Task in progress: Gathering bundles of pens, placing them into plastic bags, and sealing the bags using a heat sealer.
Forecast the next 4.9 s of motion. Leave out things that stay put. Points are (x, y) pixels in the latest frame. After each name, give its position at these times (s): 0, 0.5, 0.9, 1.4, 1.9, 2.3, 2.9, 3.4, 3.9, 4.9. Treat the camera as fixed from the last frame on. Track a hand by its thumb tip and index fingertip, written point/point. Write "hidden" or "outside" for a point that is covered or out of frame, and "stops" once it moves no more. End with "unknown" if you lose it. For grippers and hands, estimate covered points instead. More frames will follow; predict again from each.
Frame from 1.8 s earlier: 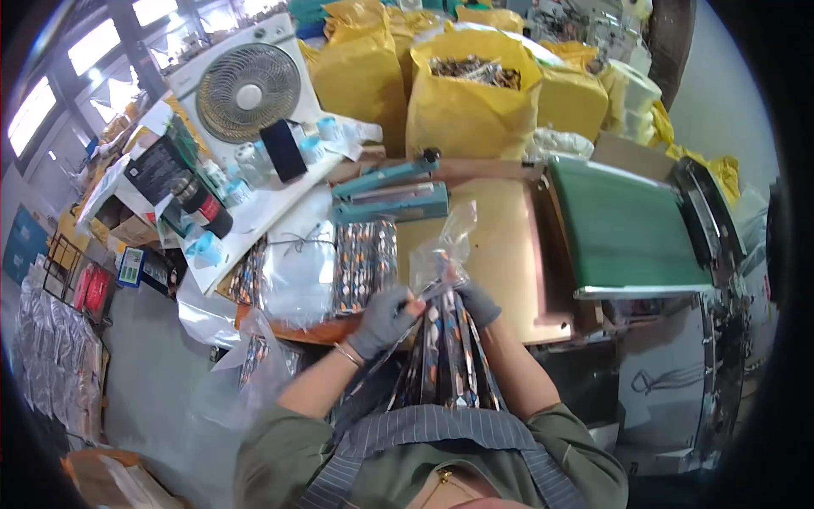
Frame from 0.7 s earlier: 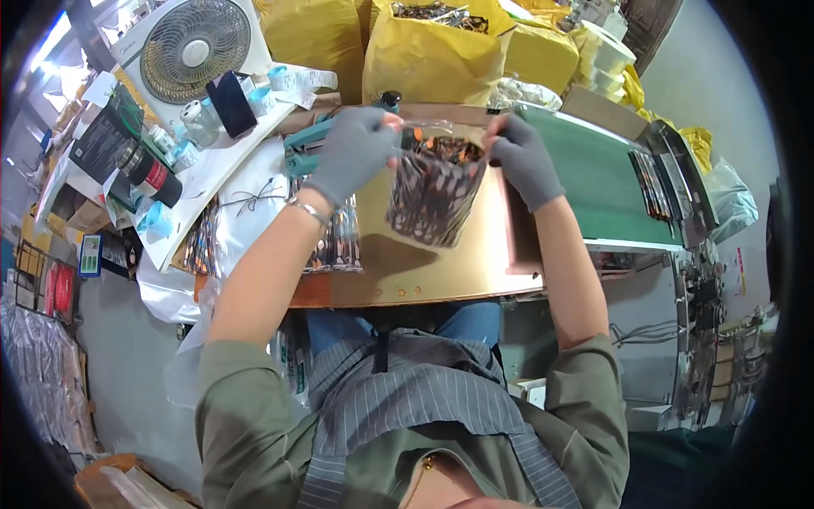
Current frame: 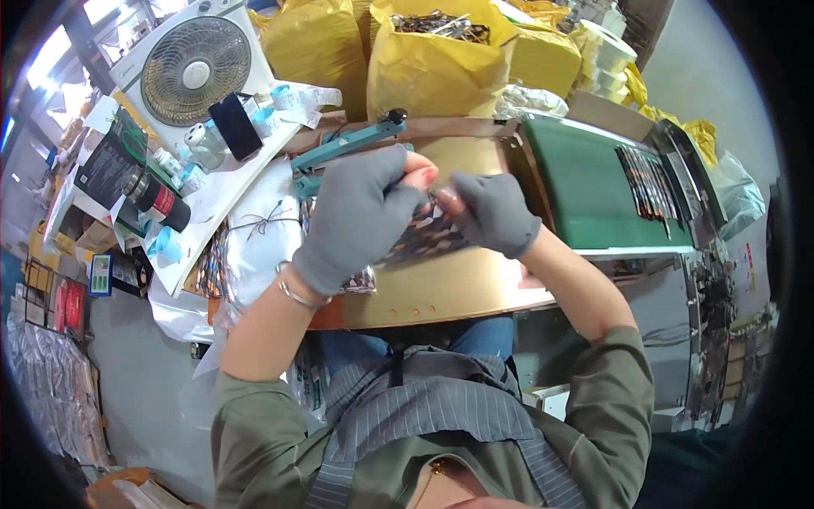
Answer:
teal heat sealer: (341, 151) (349, 151) (343, 158) (345, 157) (354, 162) stops
bundle of patterned pens: (426, 232) (389, 240) (368, 227) (366, 225) (272, 321) (243, 395) hidden hidden hidden hidden
small clear plastic bag: (426, 229) (388, 232) (367, 223) (365, 222) (268, 318) (243, 395) hidden hidden hidden hidden
sealed pack of patterned pens: (359, 279) (359, 279) (359, 279) (316, 220) (194, 382) hidden hidden hidden hidden hidden
large translucent plastic bag: (210, 363) (210, 363) (210, 363) (210, 363) (223, 398) (248, 393) (256, 393) (260, 414) (251, 428) (248, 390)
left hand: (428, 191)/(426, 165) (380, 208)/(376, 203) (356, 193)/(354, 197) (329, 241)/(307, 230) (223, 344)/(211, 330) (219, 435)/(236, 443) (222, 459)/(240, 469) (207, 472)/(222, 481) (205, 500)/(219, 504) (184, 373)/(175, 369)
right hand: (439, 204)/(450, 186) (399, 101)/(413, 101) (396, 130)/(404, 131) (393, 150)/(406, 148) (290, 305)/(281, 299) (240, 390)/(217, 387) (246, 361)/(247, 352) (268, 353)/(266, 342) (220, 377)/(221, 382) (278, 388)/(273, 384)

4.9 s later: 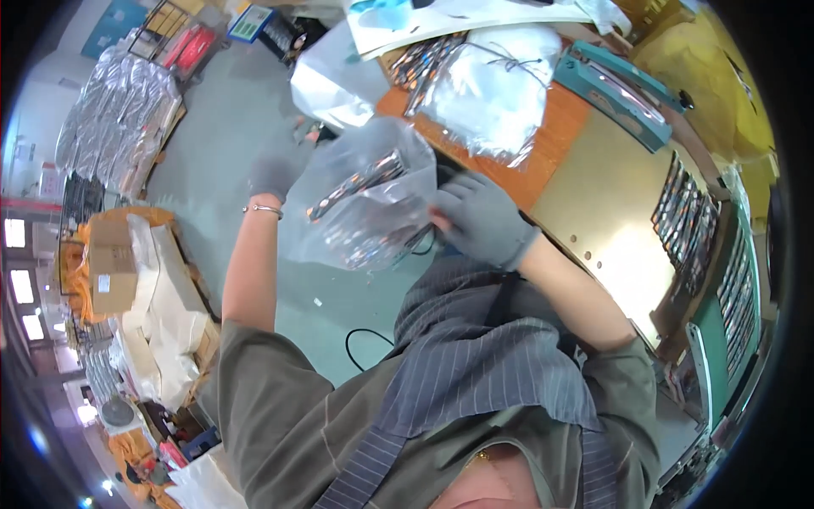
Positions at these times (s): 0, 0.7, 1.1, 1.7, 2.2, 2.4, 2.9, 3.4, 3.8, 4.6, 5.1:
bundle of patterned pens: (684, 223) (684, 223) (684, 223) (684, 223) (658, 206) (655, 197) (634, 207) (602, 256) (587, 251) (684, 186) (702, 188)
small clear plastic bag: hidden (550, 107) (631, 195) (624, 136) (637, 176) (632, 164) (627, 150) (616, 131) (616, 175) (694, 184) (707, 189)
left hand: (311, 138)/(301, 129) (553, 75)/(546, 94) (608, 157)/(623, 181) (657, 168)/(643, 150) (677, 181)/(665, 195) (670, 203)/(662, 179) (627, 219)/(642, 183) (605, 129)/(618, 140) (583, 211)/(570, 215) (680, 124)/(674, 117) (700, 148)/(696, 152)
right hand: (436, 221)/(437, 213) (622, 258)/(614, 257) (641, 204)/(641, 216) (729, 256)/(732, 266) (668, 197)/(671, 213) (669, 197)/(659, 186) (655, 183)/(669, 158) (630, 186)/(612, 164) (625, 227)/(600, 203) (724, 207)/(723, 208) (720, 194)/(736, 181)

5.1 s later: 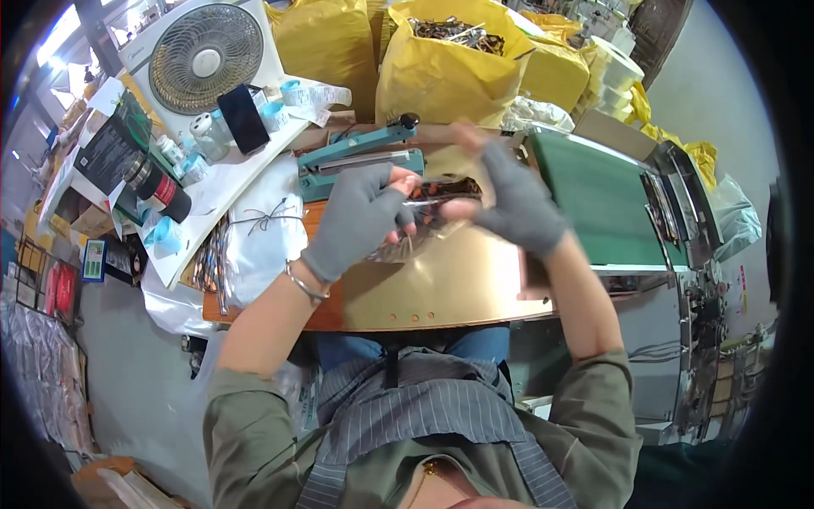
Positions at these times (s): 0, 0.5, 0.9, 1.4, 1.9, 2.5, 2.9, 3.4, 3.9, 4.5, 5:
teal heat sealer: (360, 157) (362, 160) (356, 168) (344, 169) (359, 164) stops
bundle of patterned pens: (426, 219) (391, 245) (368, 222) (360, 232) (338, 238) stops
small clear plastic bag: (424, 221) (391, 237) (368, 218) (361, 228) (338, 238) stops
small clear plastic bag: hidden hidden hidden hidden hidden (267, 270) (280, 254) (336, 316) (314, 244) (358, 226) (360, 224)
left hand: (406, 185)/(415, 184) (391, 224)/(385, 223) (362, 193)/(363, 195) (351, 204)/(346, 207) (301, 211)/(294, 205) (259, 249)/(256, 244) (273, 219)/(280, 232) (289, 299)/(310, 302) (371, 242)/(365, 227) (403, 230)/(387, 213) (401, 228)/(386, 212)
right hand: (461, 191)/(473, 159) (409, 134)/(423, 138) (403, 131)/(411, 133) (399, 142)/(408, 143) (601, 245)/(609, 249) (555, 202)/(549, 205) (428, 284)/(427, 292) (360, 276)/(373, 279) (413, 301)/(426, 275) stops

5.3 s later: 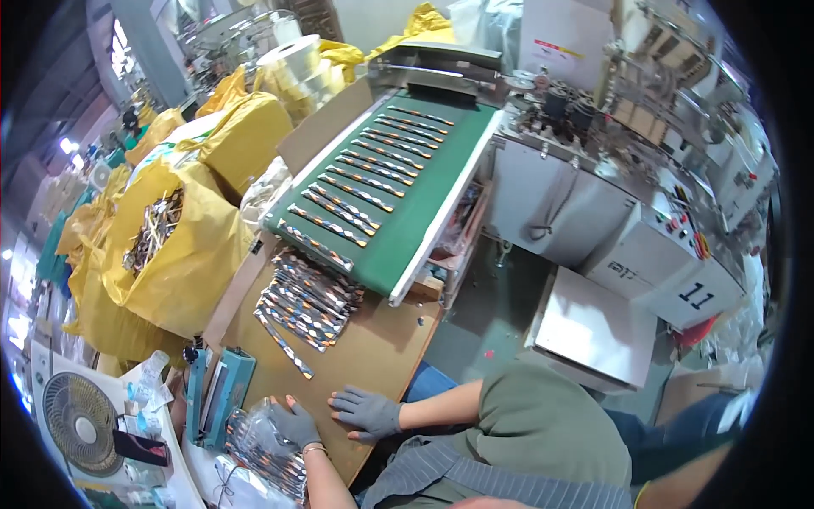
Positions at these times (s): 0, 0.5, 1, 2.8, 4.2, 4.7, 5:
bundle of patterned pens: (309, 300) (309, 300) (308, 300) (354, 465) (283, 409) (273, 399) (260, 442)
small clear plastic bag: (263, 429) (271, 437) (267, 398) (246, 474) (283, 409) (268, 395) (260, 442)
left hand: (288, 399)/(269, 399) (294, 407)/(276, 405) (283, 358)/(273, 362) (252, 479)/(242, 461) (228, 400)/(230, 403) (219, 417)/(225, 410) (219, 433)/(227, 423)
right hand: (351, 434)/(335, 414) (386, 160)/(406, 134) (322, 264)/(316, 229) (286, 457)/(266, 456) (267, 340)/(267, 340) (265, 331)/(264, 328) (238, 391)/(230, 362)

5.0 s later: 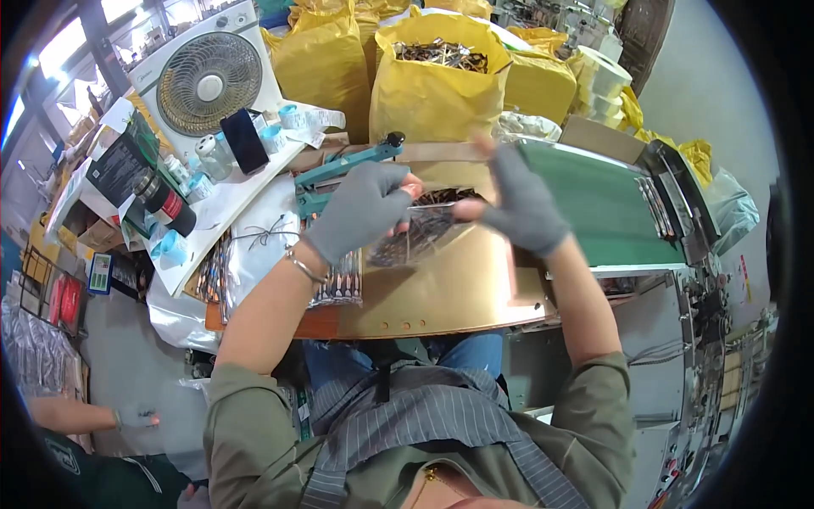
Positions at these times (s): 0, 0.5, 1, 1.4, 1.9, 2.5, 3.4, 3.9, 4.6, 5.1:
teal heat sealer: (336, 174) (336, 174) (348, 188) (349, 186) (355, 182) stops
bundle of patterned pens: (337, 274) (337, 274) (337, 274) (331, 282) (355, 311) (149, 387) hidden hidden hidden hidden
small clear plastic bag: (337, 274) (337, 274) (337, 274) (331, 282) (355, 311) (149, 387) hidden hidden hidden hidden
bundle of patterned pens: (422, 229) (382, 255) (357, 244) (362, 243) (353, 300) (143, 383) hidden hidden hidden hidden
small clear plastic bag: (422, 229) (382, 248) (357, 240) (362, 241) (353, 300) (143, 383) hidden hidden hidden hidden
small clear plastic bag: hidden hidden hidden hidden hidden hidden (281, 279) (339, 258) (328, 247) (323, 247)
left hand: (412, 189)/(415, 193) (381, 224)/(378, 223) (351, 208)/(350, 216) (331, 236)/(315, 237) (344, 286)/(341, 283) (168, 412)/(132, 405) (273, 259)/(270, 256) (367, 252)/(375, 261) (363, 254)/(357, 240) (373, 252)/(359, 235)
right hand: (466, 187)/(479, 169) (400, 147)/(414, 146) (395, 155)/(401, 156) (395, 155)/(405, 158) (372, 302)/(356, 301) (252, 322)/(246, 287) (421, 293)/(417, 288) (388, 267)/(390, 270) (478, 306)/(497, 286) (470, 297)/(485, 279)

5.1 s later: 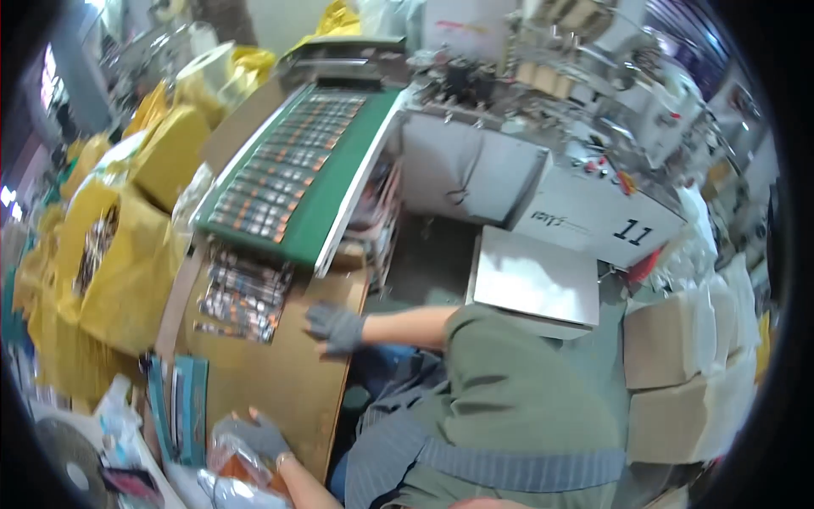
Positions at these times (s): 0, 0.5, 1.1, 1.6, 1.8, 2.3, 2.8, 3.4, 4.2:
bundle of patterned pens: (244, 296) (244, 296) (244, 296) (244, 296) (244, 296) (244, 296) (239, 306) (241, 347) (321, 454)
small clear plastic bag: (235, 456) (231, 442) (232, 440) (232, 441) (233, 446) (258, 446) (230, 373) (222, 392) hidden
left hand: (250, 413)/(231, 417) (245, 406)/(228, 409) (247, 406)/(230, 409) (247, 408)/(232, 410) (248, 406)/(233, 411) (275, 403)/(254, 405) (226, 316)/(219, 329) (233, 339)/(231, 344) (283, 455)/(288, 418)

